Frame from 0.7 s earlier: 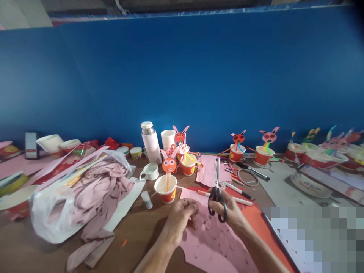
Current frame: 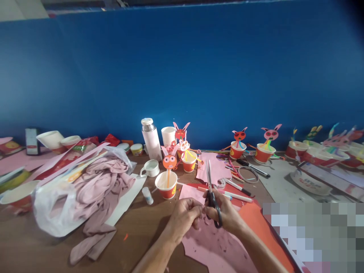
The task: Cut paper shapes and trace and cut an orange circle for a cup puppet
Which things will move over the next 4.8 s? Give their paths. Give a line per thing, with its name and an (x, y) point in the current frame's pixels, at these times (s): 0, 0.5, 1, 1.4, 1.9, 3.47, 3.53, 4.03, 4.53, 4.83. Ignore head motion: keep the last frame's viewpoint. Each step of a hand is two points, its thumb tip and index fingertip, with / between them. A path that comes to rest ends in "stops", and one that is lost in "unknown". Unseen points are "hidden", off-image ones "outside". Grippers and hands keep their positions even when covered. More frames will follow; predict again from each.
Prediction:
black-handled scissors: (212, 196) (217, 193) (226, 185) (230, 182) (230, 186) (226, 185) (228, 188) (224, 221) (214, 217) (218, 216)
tiny pink paper cutout: (203, 208) (205, 205) (201, 208) (203, 212) hidden hidden hidden hidden hidden (191, 208)
left hand: (205, 205)/(203, 210) (207, 201)/(203, 206) (202, 208)/(199, 211) (201, 214)/(205, 214) (205, 221)/(208, 220) (191, 207)/(194, 210) (190, 209)/(193, 213) (188, 211)/(190, 214) (189, 213)/(191, 216) (190, 206)/(192, 206)
right hand: (204, 209)/(206, 197) (206, 202)/(208, 194) (216, 188)/(218, 184) (218, 184)/(220, 182) (217, 187)/(219, 185) (218, 187)/(216, 186) (219, 191)/(219, 187) (236, 233)/(226, 222) (225, 219)/(219, 218) (199, 197)/(198, 202)

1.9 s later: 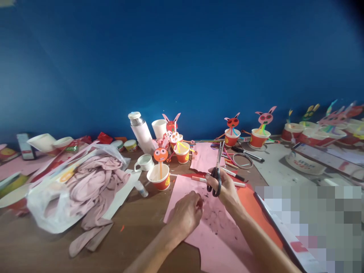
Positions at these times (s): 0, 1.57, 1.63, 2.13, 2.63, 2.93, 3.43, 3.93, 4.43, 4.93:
black-handled scissors: (217, 173) (213, 173) (216, 175) (215, 207) (206, 204) stops
tiny pink paper cutout: hidden hidden hidden hidden hidden (182, 197) (181, 197) (182, 197) (181, 198) (180, 205)
left hand: (197, 208)/(200, 208) (181, 196)/(184, 199) (181, 198)/(183, 203) (180, 201)/(182, 203) (182, 203)/(183, 205) (181, 196)/(183, 195) (182, 194)/(183, 189) (184, 195)/(182, 203) (179, 198)/(181, 202) (170, 193)/(172, 204)
right hand: (206, 176)/(209, 173) (206, 175)/(206, 174) (208, 179)/(209, 175) (226, 217)/(218, 208) (216, 205)/(211, 205) (189, 186)/(188, 191) (185, 196)/(185, 203) (186, 196)/(187, 202) (184, 196)/(188, 204) (186, 203)/(187, 211)

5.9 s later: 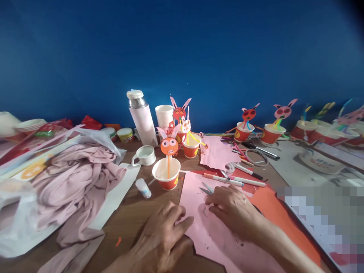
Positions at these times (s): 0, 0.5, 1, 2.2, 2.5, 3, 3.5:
tiny pink paper cutout: hidden hidden hidden (195, 217) (197, 216) (202, 216) (190, 207)
left hand: (190, 235)/(194, 219) (189, 233)/(189, 231) (183, 227)/(190, 230) (194, 217)/(195, 222) (200, 215)/(197, 226) (203, 216)/(198, 228) (190, 207)/(189, 216)
right hand: (214, 204)/(208, 207) (212, 213)/(210, 218) (210, 224)/(208, 217) (201, 220)/(198, 228) (198, 215)/(197, 220) (205, 213)/(203, 222) (205, 215)/(204, 217)

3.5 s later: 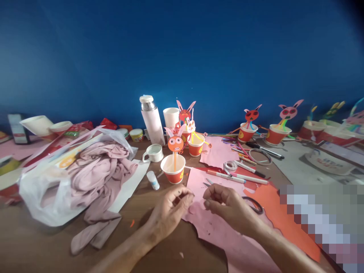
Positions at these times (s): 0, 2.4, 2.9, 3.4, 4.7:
small ragged pink paper sheet: (218, 152) (218, 152) (218, 152) (234, 152) (227, 152)
right hand: (206, 204)/(206, 205) (229, 170)/(226, 174) (232, 152)/(234, 150) (250, 153)/(251, 151) (204, 213)/(204, 219)

